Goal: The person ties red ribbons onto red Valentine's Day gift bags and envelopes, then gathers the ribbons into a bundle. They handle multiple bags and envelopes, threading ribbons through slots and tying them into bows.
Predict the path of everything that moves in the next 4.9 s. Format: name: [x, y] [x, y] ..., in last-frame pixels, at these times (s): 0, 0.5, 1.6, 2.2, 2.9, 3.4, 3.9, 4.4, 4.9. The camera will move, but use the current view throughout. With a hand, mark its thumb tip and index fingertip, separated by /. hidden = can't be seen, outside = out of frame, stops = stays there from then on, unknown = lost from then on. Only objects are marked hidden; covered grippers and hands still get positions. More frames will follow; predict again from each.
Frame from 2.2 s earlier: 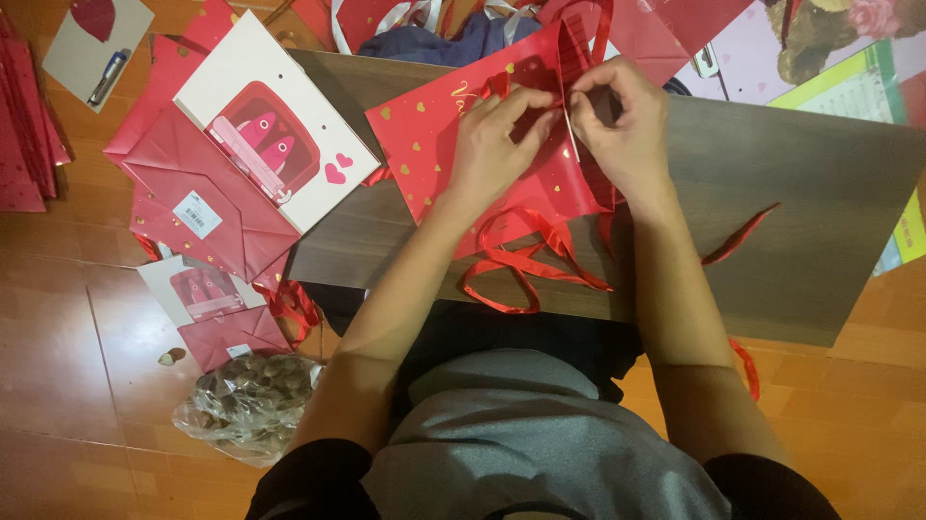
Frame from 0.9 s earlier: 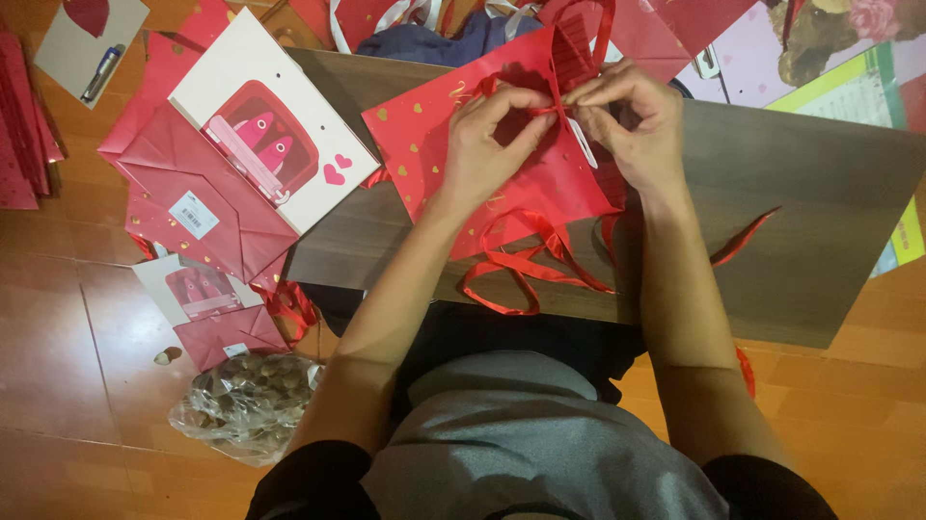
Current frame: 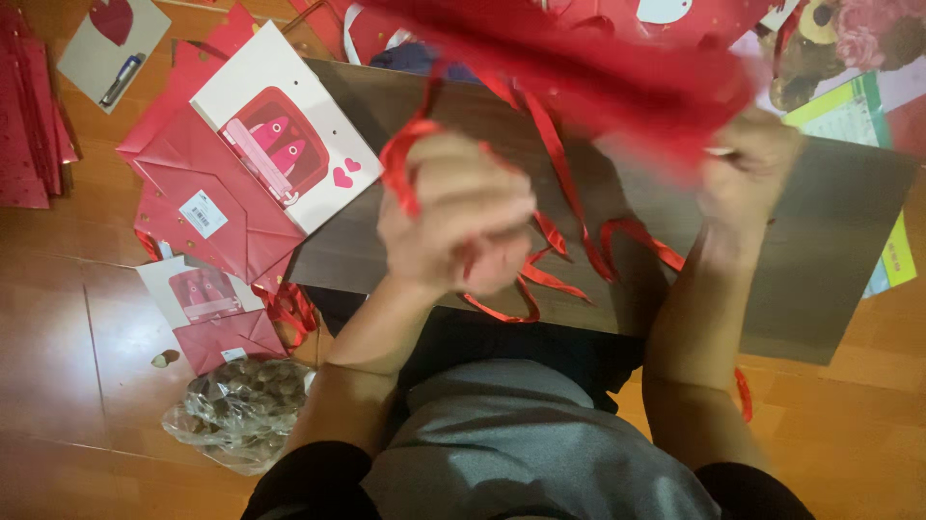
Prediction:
red gift bag with gold hearts: [586, 72] [524, 93] [469, 82] [453, 76] [475, 85] stops
bunch of red satin ribbons: [405, 152] [513, 101] [531, 148] [479, 100] [498, 96] [497, 98] [498, 100] [493, 91] [461, 106]
left hand: [516, 213]/[514, 193] [583, 148]/[570, 111] [500, 108]/[546, 65] [527, 124]/[521, 107] [546, 112]/[545, 94] [544, 110]/[542, 98] [544, 109]/[545, 99] [534, 98]/[534, 92] [532, 165]/[528, 124]
right hand: [695, 154]/[688, 134] [600, 193]/[584, 180] [538, 171]/[543, 127] [564, 129]/[580, 85] [563, 114]/[567, 102] [564, 111]/[576, 105] [554, 115]/[569, 105] [568, 109]/[567, 104] [566, 107]/[568, 92]

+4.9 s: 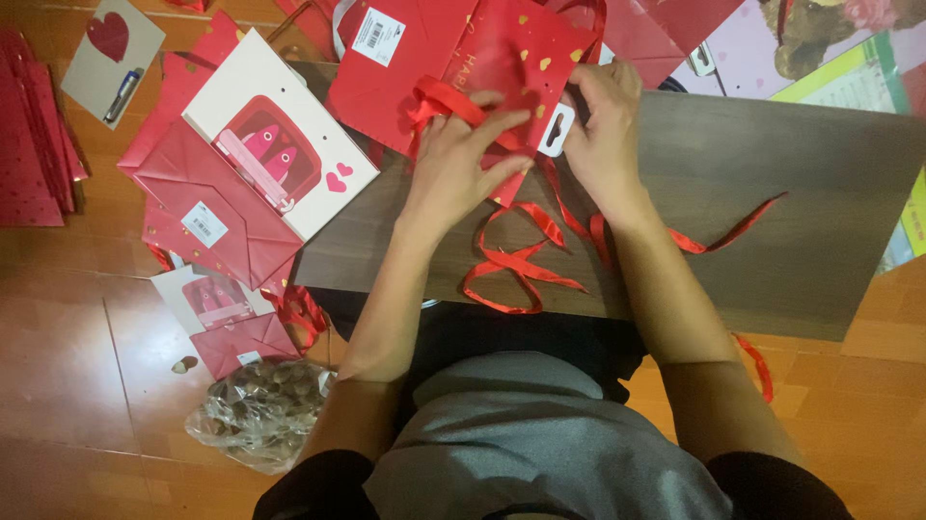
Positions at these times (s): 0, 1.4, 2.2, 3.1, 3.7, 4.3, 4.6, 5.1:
red gift bag with gold hearts: [463, 75] [467, 73] [469, 73] [469, 75] [470, 73] [467, 71] [471, 70] [516, 41]
bunch of red satin ribbons: [446, 104] [462, 79] [464, 79] [464, 81] [459, 82] [458, 102] [461, 100] [483, 113]
left hand: [522, 160]/[515, 118] [521, 103]/[510, 82] [517, 97]/[507, 102] [516, 95]/[504, 102] [507, 87]/[493, 93] [524, 123]/[512, 113] [529, 123]/[516, 112] [536, 155]/[525, 138]
right hand: [555, 98]/[556, 83] [548, 117]/[544, 100] [545, 113]/[549, 102] [543, 108]/[555, 109] [545, 102]/[554, 103] [545, 101]/[546, 90] [554, 99]/[556, 88] [620, 73]/[609, 86]

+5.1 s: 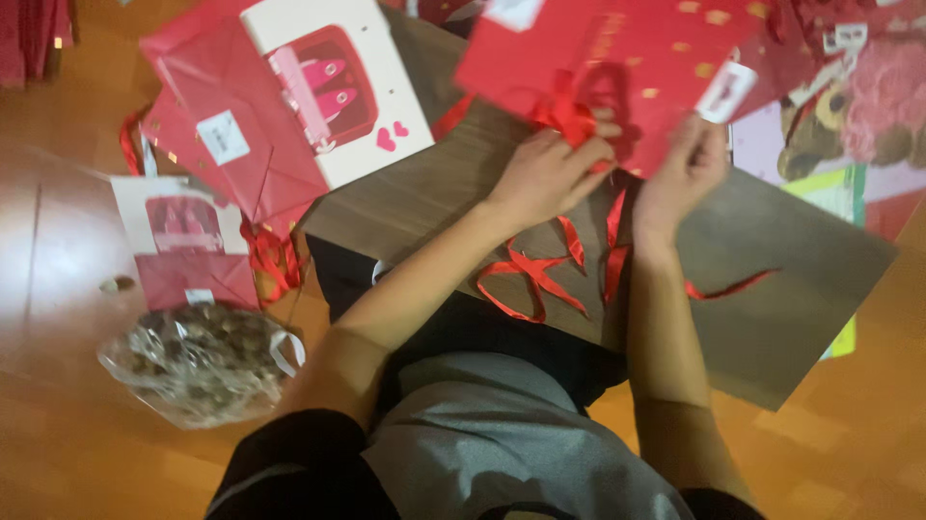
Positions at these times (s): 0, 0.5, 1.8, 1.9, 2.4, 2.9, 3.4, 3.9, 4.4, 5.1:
red gift bag with gold hearts: [608, 61] [645, 41] [244, 61] stops
bunch of red satin ribbons: [567, 116] [545, 131] [391, 137] [426, 101] [501, 122] [535, 131] [497, 117] [551, 103] [580, 136] [595, 136]
left hand: [603, 170]/[600, 152] [588, 174]/[583, 143] [489, 172]/[459, 103] [504, 135]/[478, 48] [589, 128]/[550, 36] [516, 99]/[516, 66] [469, 88]/[490, 9] [553, 101]/[585, 46] [568, 80]/[586, 20] [596, 176]/[612, 174]
right hand: [693, 120]/[677, 130] [700, 154]/[706, 121] [529, 69]/[511, 69] [528, 94]/[513, 77] [651, 116]/[640, 106] [674, 115]/[658, 126] [648, 176]/[627, 135] [625, 182]/[622, 164] [639, 104]/[634, 100] [632, 98]/[623, 99]

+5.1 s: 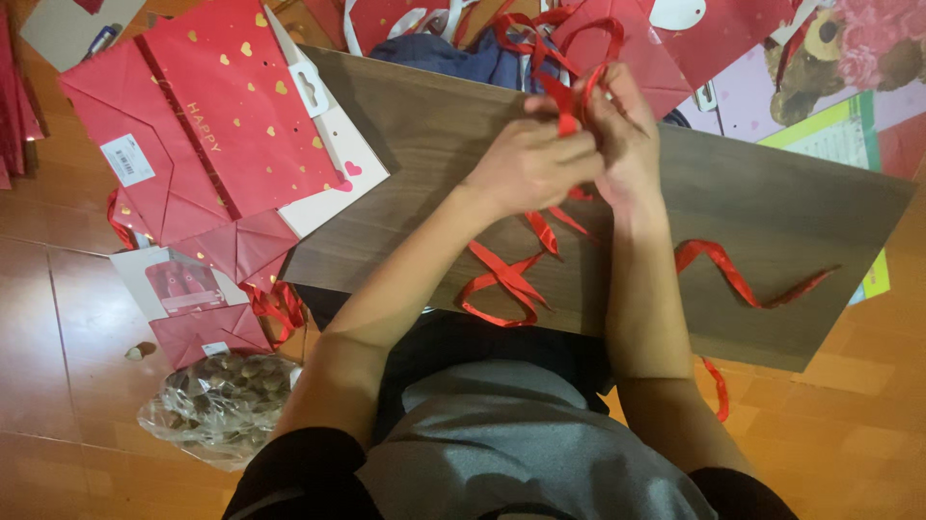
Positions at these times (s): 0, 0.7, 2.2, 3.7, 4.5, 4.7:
bunch of red satin ribbons: [564, 130] [556, 172] [541, 138] [497, 150] [505, 146] [505, 130]
red satin ribbon: [506, 276] [506, 276] [506, 276] [506, 276] [496, 270] [509, 194]
left hand: [572, 170]/[588, 165] [581, 96]/[597, 102] [536, 43]/[559, 54] [521, 47]/[551, 62] [519, 57]/[533, 65] [511, 51]/[526, 58]
right hand: [594, 86]/[586, 88] [580, 140]/[567, 146] [549, 101]/[548, 86] [530, 127]/[522, 119] [504, 267]/[515, 257] [539, 208]/[549, 200]

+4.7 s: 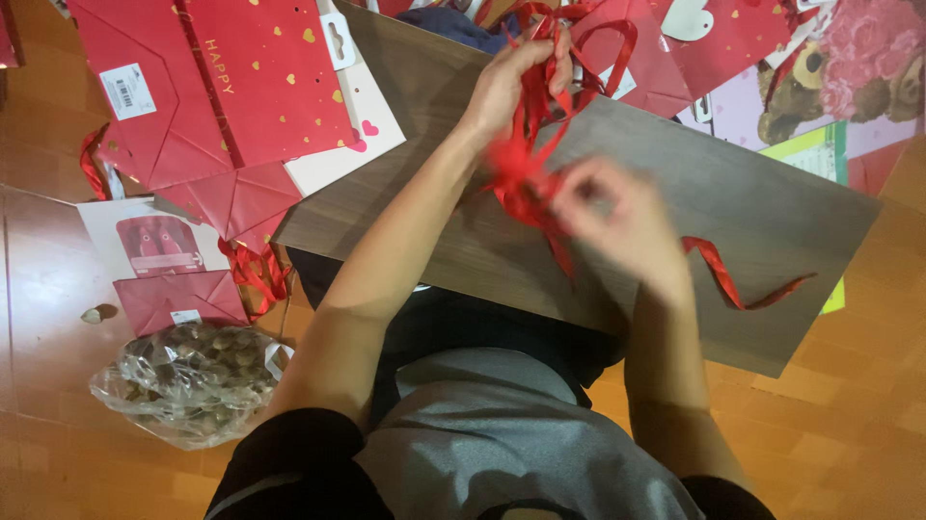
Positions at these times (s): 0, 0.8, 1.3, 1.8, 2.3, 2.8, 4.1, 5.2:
bunch of red satin ribbons: [532, 123] [515, 145] [492, 151] [535, 151] [523, 151] [526, 136] [544, 140] [534, 154]
left hand: [548, 43]/[562, 51] [516, 13]/[535, 42] [503, 31]/[527, 61] [565, 60]/[594, 63] [572, 53]/[600, 28] [566, 33]/[598, 8] [543, 23]/[603, 19] [561, 49]/[591, 67]
right hand: [562, 204]/[573, 196] [618, 69]/[620, 67] [676, 98]/[670, 60] [587, 106]/[583, 70] outside [550, 45]/[548, 30] [620, 90]/[588, 74] [667, 29]/outside

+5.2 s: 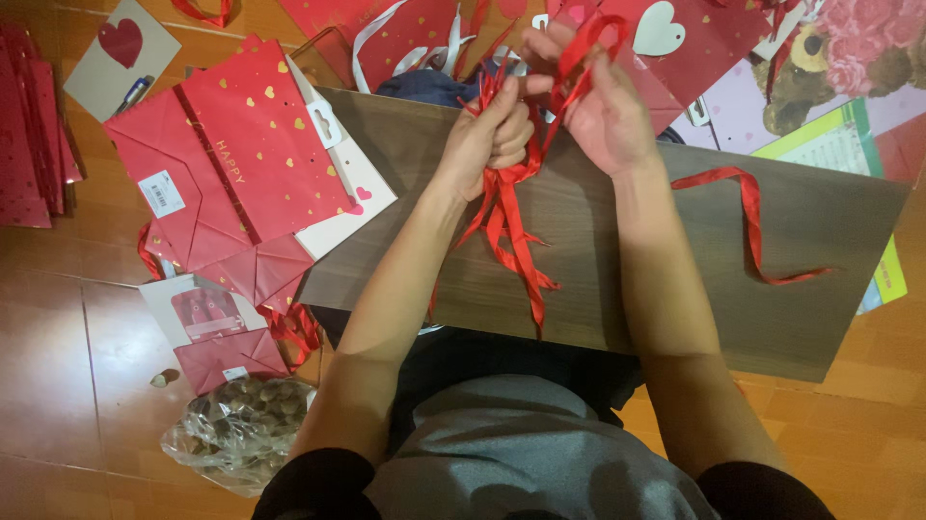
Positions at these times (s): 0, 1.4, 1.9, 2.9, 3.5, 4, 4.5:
bunch of red satin ribbons: [503, 181] [523, 206] [504, 189] [504, 169] [519, 201] [528, 194] [534, 225]
red satin ribbon: [752, 220] [752, 220] [752, 220] [752, 220] [752, 220] [752, 220] [727, 246]
left hand: [511, 83]/[544, 94] [575, 159]/[588, 173] [555, 128]/[588, 143] [485, 70]/[508, 83] [530, 111]/[560, 114] [525, 112]/[561, 102] [549, 124]/[562, 173]
right hand: [602, 52]/[554, 29] [581, 7]/[564, 22] [498, 41]/[480, 14] [554, 45]/[557, 6] [571, 122]/[568, 117] [534, 263]/[526, 252] [695, 216]/[701, 185]

